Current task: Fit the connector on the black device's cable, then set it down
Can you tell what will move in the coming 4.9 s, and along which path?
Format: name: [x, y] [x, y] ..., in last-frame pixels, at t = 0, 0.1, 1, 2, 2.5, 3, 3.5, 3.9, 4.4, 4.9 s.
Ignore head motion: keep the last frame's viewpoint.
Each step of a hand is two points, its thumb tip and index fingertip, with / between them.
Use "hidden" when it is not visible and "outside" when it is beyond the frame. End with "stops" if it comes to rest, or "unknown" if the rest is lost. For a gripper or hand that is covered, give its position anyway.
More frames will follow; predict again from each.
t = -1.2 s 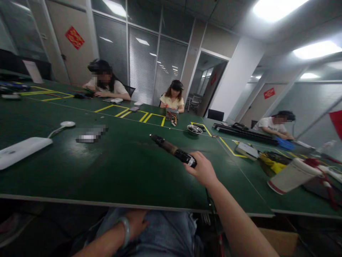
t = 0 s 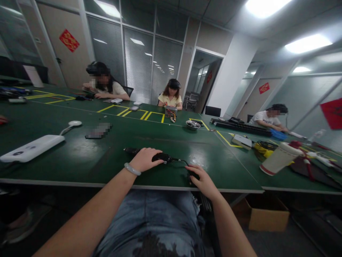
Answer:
black electric screwdriver: [146, 154] [147, 154] [150, 153] [152, 144] [149, 150] [147, 157] [147, 159] [148, 155] [150, 154] [151, 154]
black cable with metal connector: [188, 173] [189, 173] [188, 162] [180, 155] [180, 167] [182, 177] [183, 178] [182, 176] stops
left hand: [164, 161]/[163, 152] [164, 162]/[163, 153] [166, 159]/[166, 151] [170, 146]/[168, 141] [169, 154]/[169, 148] [168, 163]/[169, 155] [168, 162]/[170, 155] [169, 157]/[165, 150] [166, 160]/[167, 152] [173, 164]/[175, 155]
right hand: [192, 176]/[187, 167] [190, 177]/[185, 171] [184, 169]/[185, 169] [175, 147]/[176, 148] [174, 154]/[176, 157] [174, 162]/[177, 164] [176, 161]/[177, 163] [178, 160]/[179, 162] [180, 159]/[180, 160] [176, 157]/[176, 157]

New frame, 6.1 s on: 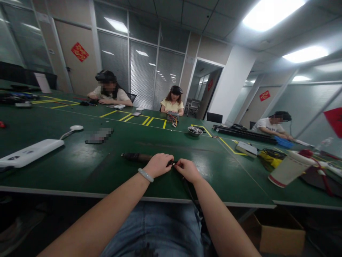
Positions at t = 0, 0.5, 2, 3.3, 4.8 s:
right hand: [176, 167]/[177, 168] [176, 167]/[177, 168] [175, 166]/[177, 165] [159, 220]/[157, 223] [180, 162]/[180, 164]

